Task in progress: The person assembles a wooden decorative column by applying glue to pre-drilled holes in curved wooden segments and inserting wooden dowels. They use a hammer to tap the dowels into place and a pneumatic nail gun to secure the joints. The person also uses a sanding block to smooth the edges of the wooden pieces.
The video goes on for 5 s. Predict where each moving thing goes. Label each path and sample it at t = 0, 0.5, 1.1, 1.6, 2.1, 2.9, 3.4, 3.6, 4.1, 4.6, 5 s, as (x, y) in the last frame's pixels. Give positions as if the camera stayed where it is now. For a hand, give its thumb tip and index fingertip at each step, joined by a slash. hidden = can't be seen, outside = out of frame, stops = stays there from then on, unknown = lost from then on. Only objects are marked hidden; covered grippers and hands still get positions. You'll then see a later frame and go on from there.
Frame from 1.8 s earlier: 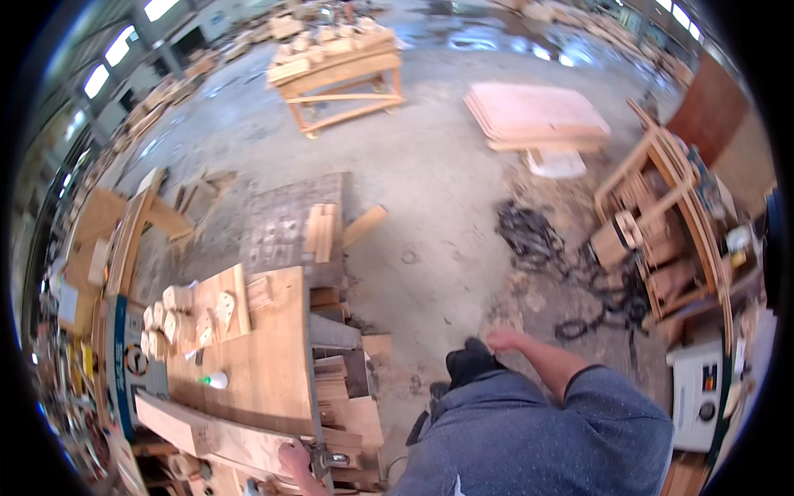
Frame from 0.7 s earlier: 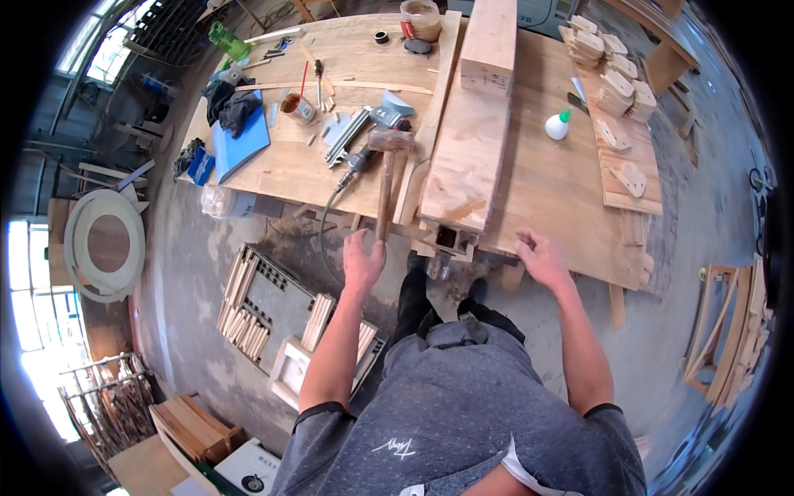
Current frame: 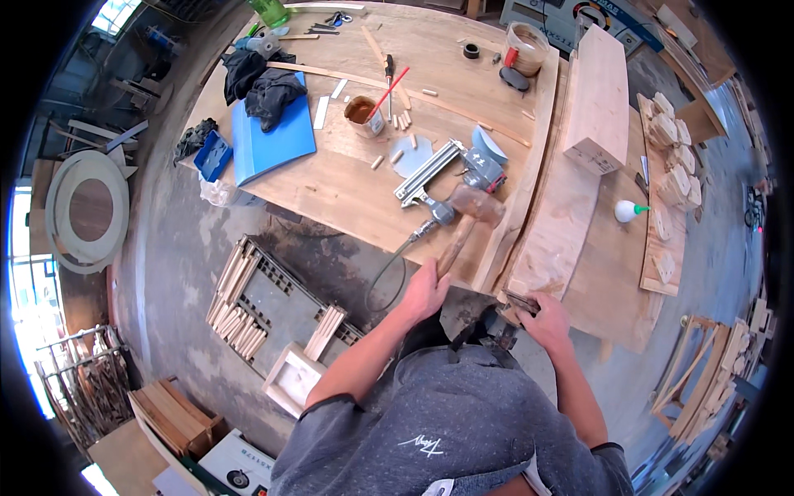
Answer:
wooden-handled mallet: (468, 221) (333, 150) stops
curved wooden segment with holes: (661, 223) (661, 223) (661, 223) (661, 223) (655, 223) (591, 267) stops
curved wooden segment with holes: (664, 265) (664, 265) (664, 265) (664, 265) (660, 265) (655, 264) (628, 241) (616, 253) (621, 260) stops
white glue bottle with green nozzle: (627, 211) (627, 211) (627, 211) (627, 211) (627, 211) (627, 211) (627, 211) (627, 211) (618, 207) (639, 288) (627, 299)
left hand: (449, 276)/(437, 269) (325, 190)/(319, 192) (392, 240)/(385, 221) (508, 267)/(505, 240) (546, 227)/(536, 192) (548, 225)/(536, 191) (550, 226)/(538, 191) stops
right hand: (520, 312)/(529, 298) (513, 311)/(525, 301) (508, 311)/(518, 302) (587, 270)/(585, 265) (654, 240)/(668, 230) (649, 274)/(665, 252) (617, 248)/(634, 235) (609, 261)/(626, 252) (603, 214)/(621, 204) (636, 297)/(630, 284) (617, 310)/(619, 302)

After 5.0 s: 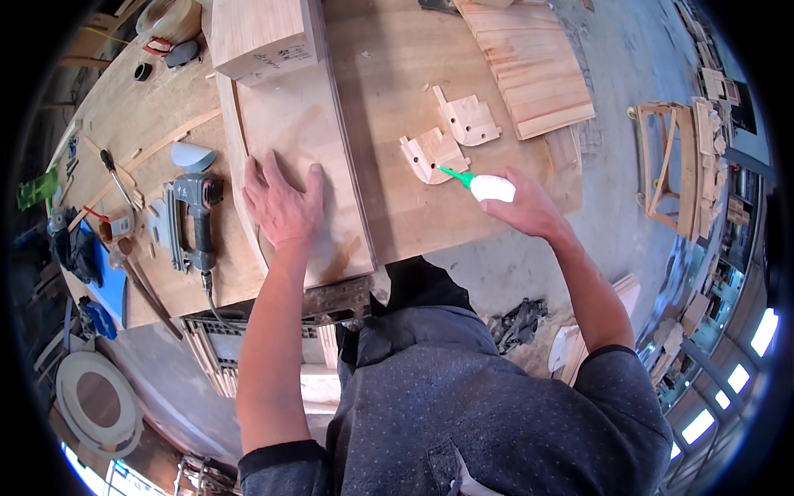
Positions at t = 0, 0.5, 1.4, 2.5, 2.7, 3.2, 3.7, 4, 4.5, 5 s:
white glue bottle with green nozzle: (489, 187) (466, 177) (462, 173) (496, 197) (495, 195) (491, 191) (503, 169) (497, 153) (496, 152) (497, 146)
right hand: (486, 205)/(493, 183) (467, 192)/(475, 167) (463, 188)/(472, 169) (495, 210)/(504, 184) (493, 208)/(503, 184) (490, 203)/(501, 190) (499, 180)/(510, 156) (494, 163)/(504, 143) (493, 157)/(506, 141) (492, 149)/(505, 136)

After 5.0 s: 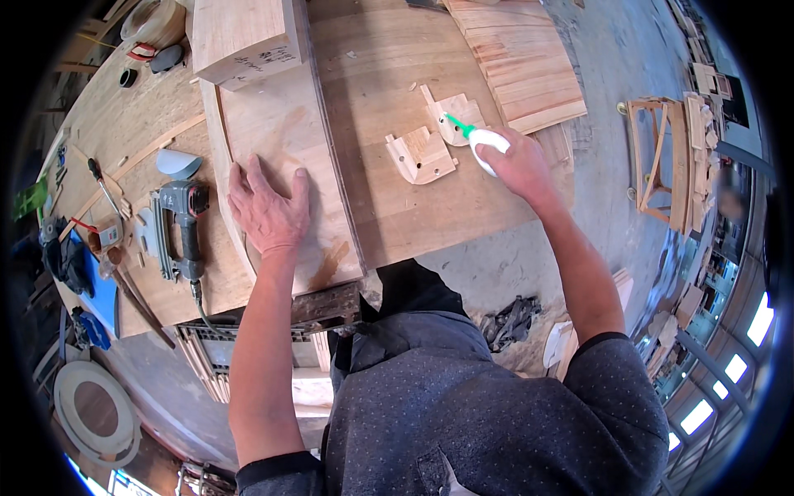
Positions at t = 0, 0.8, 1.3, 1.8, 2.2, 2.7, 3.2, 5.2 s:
white glue bottle with green nozzle: (486, 145) (511, 173) (512, 170) (514, 164) (511, 157) (448, 54) stops
right hand: (481, 148)/(494, 134) (508, 179)/(515, 162) (508, 173)/(516, 161) (507, 169)/(516, 159) (501, 168)/(515, 145) (433, 63)/(453, 47) (453, 72)/(472, 51) (642, 482)/(658, 487)

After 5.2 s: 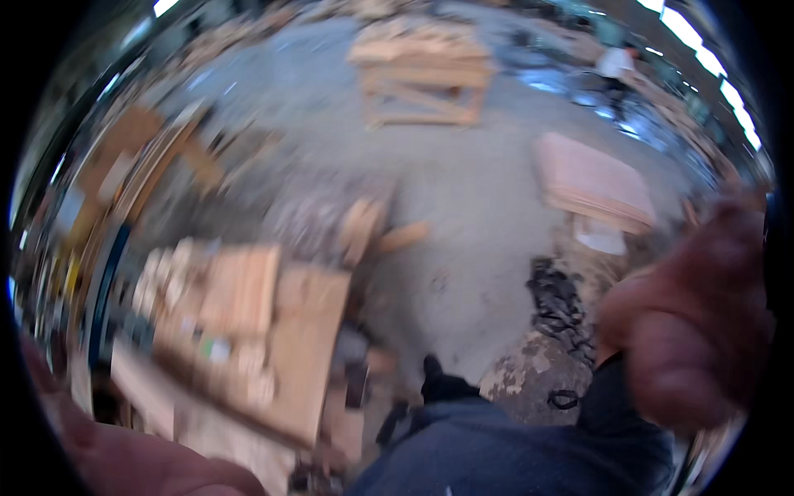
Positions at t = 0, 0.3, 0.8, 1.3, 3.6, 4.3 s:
left hand: (262, 445)/(142, 336) (387, 248)/(385, 233) (368, 305)/(359, 305) (379, 181)/(375, 185) (203, 225)/(210, 236) (124, 309)/(130, 319)
right hand: (582, 328)/(597, 290) (534, 236)/(535, 229) (501, 193)/(500, 193) (476, 166)/(477, 172) (184, 188)/(187, 189) (118, 287)/(120, 292)

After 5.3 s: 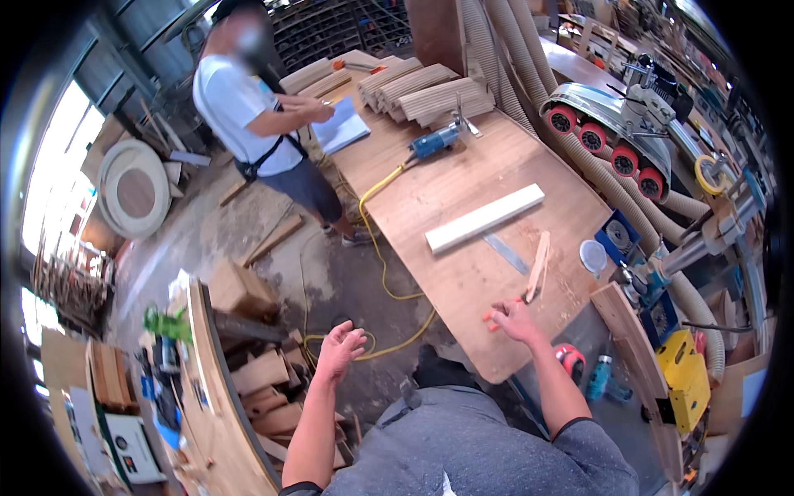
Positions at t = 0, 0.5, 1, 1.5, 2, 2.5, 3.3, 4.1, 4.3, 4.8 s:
blue trim router with yellow cord: (435, 141) (435, 141) (447, 144) (460, 184) (460, 184) (460, 184) hidden hidden hidden hidden
stack of fluted curved wooden panels: (447, 102) (447, 102) (447, 102) (447, 102) (443, 110) (429, 121) (471, 131) outside outside outside
left hand: (358, 330)/(351, 321) (396, 202)/(384, 188) (436, 171)/(437, 155) (420, 140)/(413, 143) (416, 105)/(411, 124) (396, 125)/(404, 140) (372, 113)/(399, 121) (587, 422)/(576, 424) (609, 462)/(592, 463) outside
right hand: (493, 312)/(491, 305) (476, 181)/(480, 181) (495, 104)/(501, 111) (494, 87)/(494, 99) (500, 92)/(495, 109) (492, 107)/(481, 124) (525, 132)/(549, 142) outside outside outside

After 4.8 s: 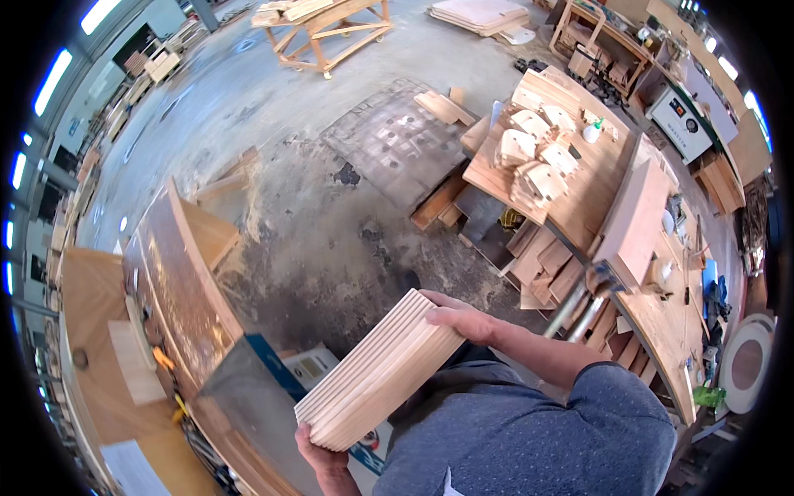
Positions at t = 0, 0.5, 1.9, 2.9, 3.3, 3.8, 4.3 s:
stack of fluted curved wooden panels: (378, 370) (369, 119) (518, 27) (582, 75) (562, 85) (553, 85) (588, 52)
left hand: (300, 422)/(315, 400) (276, 142)/(294, 146) outside/(508, 10) (608, 72)/(601, 84) (578, 73)/(575, 94) (578, 74)/(570, 89) (626, 78)/(624, 100)
right hand: (427, 313)/(416, 293) (430, 106)/(426, 114) (545, 37)/(548, 52) (562, 68)/(560, 82) (536, 88)/(526, 103) (558, 87)/(520, 78) (596, 73)/(584, 54)

